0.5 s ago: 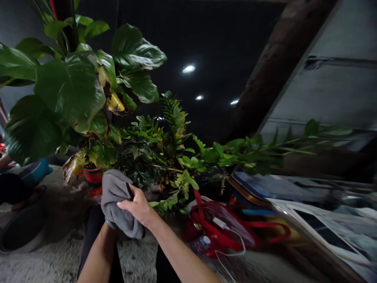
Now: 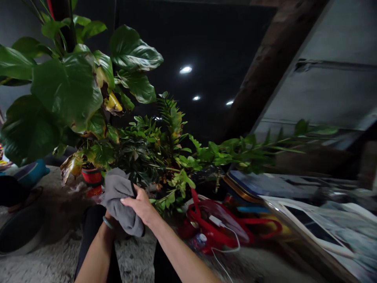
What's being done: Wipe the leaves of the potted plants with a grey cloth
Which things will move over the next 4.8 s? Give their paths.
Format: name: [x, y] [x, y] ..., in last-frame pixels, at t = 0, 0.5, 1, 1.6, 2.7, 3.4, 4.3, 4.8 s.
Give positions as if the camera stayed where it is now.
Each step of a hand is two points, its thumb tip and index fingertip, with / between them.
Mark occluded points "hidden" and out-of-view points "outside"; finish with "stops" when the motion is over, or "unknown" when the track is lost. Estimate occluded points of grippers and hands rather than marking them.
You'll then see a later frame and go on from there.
grey cloth: [121, 201] [135, 208] [142, 213] [130, 197] hidden [141, 157] [121, 210] [133, 164]
right hand: [124, 197]/[121, 185] [139, 208]/[140, 199] [144, 222]/[145, 212] [161, 215]/[159, 205] [163, 224]/[162, 219] [163, 222]/[162, 218] [164, 201]/[166, 203] [176, 185]/[174, 183]

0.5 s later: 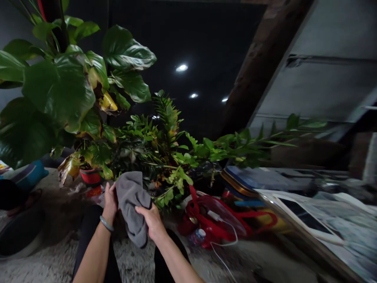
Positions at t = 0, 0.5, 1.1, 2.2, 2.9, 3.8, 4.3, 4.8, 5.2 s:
grey cloth: [133, 206] [139, 211] [127, 195] hidden [136, 155] [119, 209] [129, 163] [115, 157] [123, 183]
right hand: [136, 207]/[138, 198] [142, 219]/[143, 210] [159, 212]/[156, 203] [161, 221]/[160, 217] [162, 219]/[160, 216] [162, 198]/[164, 200] [173, 182]/[171, 180] [165, 186]/[166, 185] [163, 190]/[165, 191]

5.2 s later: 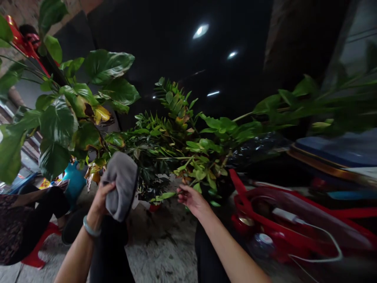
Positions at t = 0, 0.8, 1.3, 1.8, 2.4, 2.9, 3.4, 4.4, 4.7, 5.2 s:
grey cloth: [121, 184] [138, 178] [138, 169] [132, 166] [141, 177] [147, 159] [133, 165] [125, 165] [134, 196] [136, 203]
left hand: [118, 184]/[117, 178] [137, 185]/[135, 176] [134, 180]/[130, 170] [127, 172]/[123, 163] [138, 183]/[135, 175] [141, 170]/[137, 159] [125, 172]/[121, 165] [116, 174]/[111, 165] [126, 197]/[123, 186] [132, 201]/[131, 190]

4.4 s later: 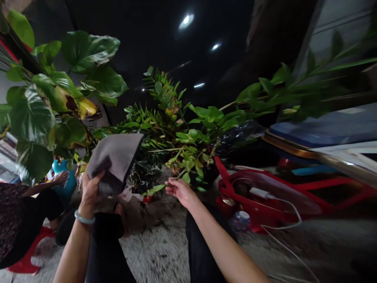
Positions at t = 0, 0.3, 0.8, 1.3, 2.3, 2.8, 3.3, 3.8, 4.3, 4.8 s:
grey cloth: [115, 161] [126, 192] [129, 199] [125, 196] [142, 223] [139, 224] [143, 220] [139, 179] [136, 174] [147, 168]
left hand: [106, 171]/[101, 163] [119, 194]/[115, 183] [124, 197]/[124, 186] [121, 201]/[112, 191] [124, 226]/[125, 212] unknown
right hand: [168, 181]/[170, 179] [168, 182]/[170, 179] [168, 182]/[170, 180] [173, 178]/[178, 177] [179, 189]/[179, 180] [141, 200]/[140, 196] [150, 203]/[146, 202] [170, 177]/[170, 178] [169, 180]/[170, 180] [169, 182]/[172, 179]

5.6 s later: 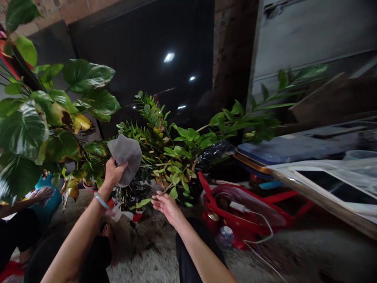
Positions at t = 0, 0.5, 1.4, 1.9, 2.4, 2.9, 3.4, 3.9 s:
grey cloth: [126, 158] [113, 163] [113, 182] [111, 181] [107, 181] [103, 187] [116, 197] [125, 183]
left hand: [127, 164]/[124, 159] [116, 170]/[111, 166] [111, 188]/[108, 183] [109, 185]/[105, 181] [105, 186]/[101, 184] [100, 188]/[97, 184] [111, 194]/[110, 188] [121, 179]/[119, 174]
right hand: [156, 196]/[158, 193] [156, 197]/[158, 195] [154, 197]/[156, 197] [152, 199]/[154, 198] [148, 198]/[151, 197] [148, 198]/[150, 196] [151, 197]/[154, 198] [153, 195]/[155, 195]

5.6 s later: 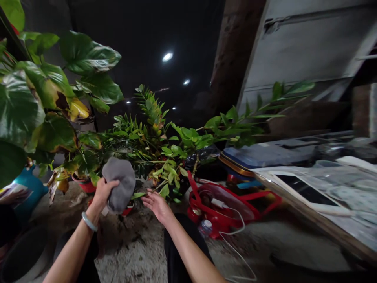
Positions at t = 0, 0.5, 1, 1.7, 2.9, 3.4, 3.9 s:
grey cloth: [120, 184] [123, 178] [122, 181] [133, 194] [115, 176] [124, 212] [141, 227]
left hand: [117, 184]/[114, 179] [123, 178]/[120, 173] [122, 184]/[120, 179] [133, 191]/[131, 186] [108, 179]/[104, 173] [119, 218]/[114, 214] [128, 214]/[135, 214]
right hand: [148, 193]/[149, 191] [148, 192]/[148, 190] [147, 192]/[148, 191] [147, 197]/[150, 196] [147, 195]/[148, 193] [145, 215]/[140, 210] [138, 237]/[141, 222]

